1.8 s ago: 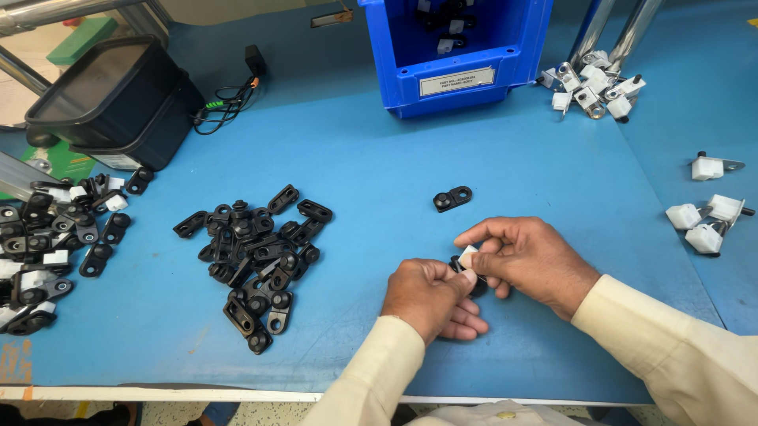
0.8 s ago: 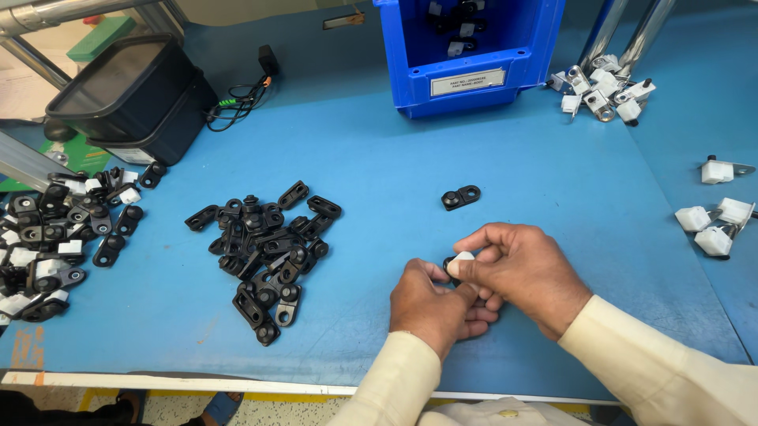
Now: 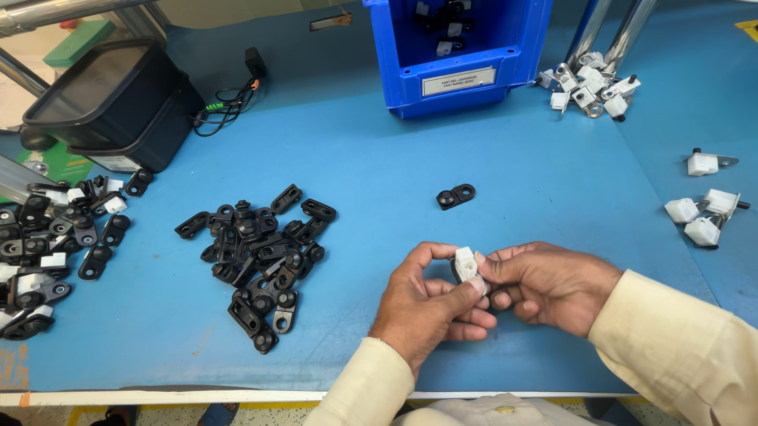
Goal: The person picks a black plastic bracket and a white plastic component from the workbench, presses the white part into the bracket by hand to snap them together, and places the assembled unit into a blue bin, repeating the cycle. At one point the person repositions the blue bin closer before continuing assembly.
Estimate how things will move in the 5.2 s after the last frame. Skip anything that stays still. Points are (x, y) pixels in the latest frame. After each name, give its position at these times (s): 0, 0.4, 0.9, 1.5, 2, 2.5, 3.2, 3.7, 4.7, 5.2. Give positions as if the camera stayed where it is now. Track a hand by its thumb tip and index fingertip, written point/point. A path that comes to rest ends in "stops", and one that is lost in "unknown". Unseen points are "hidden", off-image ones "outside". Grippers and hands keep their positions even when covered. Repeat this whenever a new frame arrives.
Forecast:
white plastic switch with metal tab: (467, 266) (464, 275) (469, 289) (456, 279) (467, 285) (483, 279) (479, 287) (472, 291) (440, 290) (458, 295)
black plastic bracket: (457, 270) (460, 274) (464, 281) (456, 273) (466, 279) (469, 278) (465, 284) (459, 290) (446, 287) (466, 293)
left hand: (477, 283)/(463, 258) (476, 287)/(458, 265) (474, 302)/(462, 278) (463, 291)/(453, 266) (472, 296)/(463, 269) (481, 302)/(464, 267) (473, 301)/(464, 274) (481, 307)/(464, 321) (453, 298)/(455, 306) (467, 309)/(460, 289)
right hand: (477, 259)/(477, 279) (469, 257)/(483, 286) (480, 269)/(477, 291) (485, 273)/(474, 294) (489, 280)/(484, 299) (482, 281)/(483, 269) (481, 276)/(480, 280) (472, 280)/(473, 284) (474, 264)/(472, 297) (471, 276)/(474, 300)

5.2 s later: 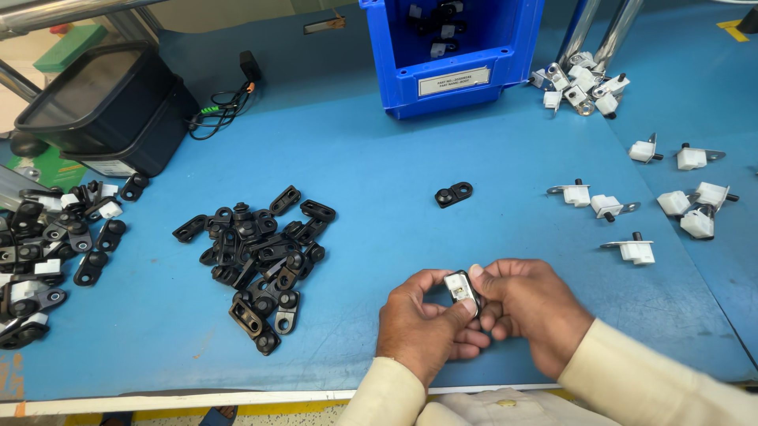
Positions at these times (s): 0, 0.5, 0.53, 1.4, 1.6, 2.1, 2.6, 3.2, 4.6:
white plastic switch with metal tab: (459, 290) (451, 274) (451, 273) (456, 268) (460, 266) (483, 278) (493, 257) (498, 257) (474, 266)
black plastic bracket: (467, 288) (457, 273) (457, 273) (462, 264) (466, 264) (482, 272) (491, 254) (494, 256) (470, 262)
left hand: (469, 303)/(460, 284) (461, 284)/(454, 271) (463, 283)/(455, 270) (467, 275)/(450, 263) (474, 272)/(456, 268) (494, 283)/(485, 274) (482, 256)/(503, 272) (505, 261)/(514, 277) (477, 268)/(482, 289)
right hand: (472, 270)/(475, 295) (483, 275)/(480, 289) (480, 277)/(480, 292) (485, 255)/(478, 283) (483, 265)/(483, 280) (490, 258)/(499, 267) (517, 237)/(512, 261) (516, 240)/(511, 266) (497, 241)/(486, 277)

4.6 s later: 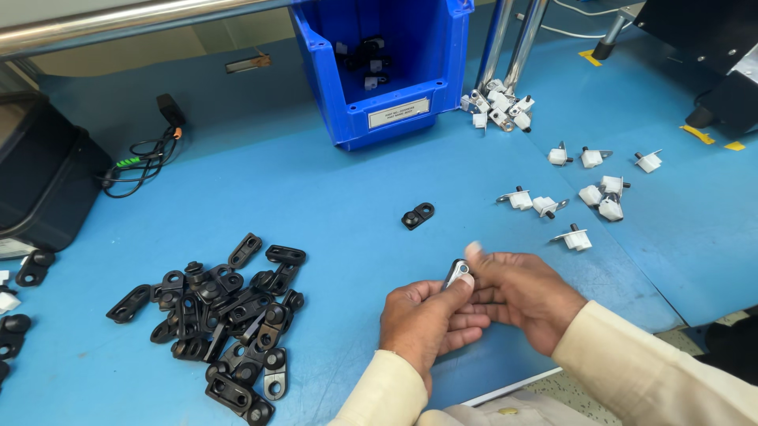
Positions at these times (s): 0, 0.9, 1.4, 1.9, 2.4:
white plastic switch with metal tab: (458, 275) (452, 301) (459, 290) (463, 284) (473, 284)
black plastic bracket: (454, 272) (448, 300) (455, 286) (456, 283) (466, 282)
left hand: (465, 276)/(471, 294) (471, 301)/(462, 311) (469, 288)/(462, 302) (477, 283)/(463, 292) (483, 283)/(476, 291)
right hand: (471, 248)/(468, 282) (456, 282)/(457, 289) (466, 259)/(464, 274) (463, 257)/(468, 276) (474, 264)/(476, 276)

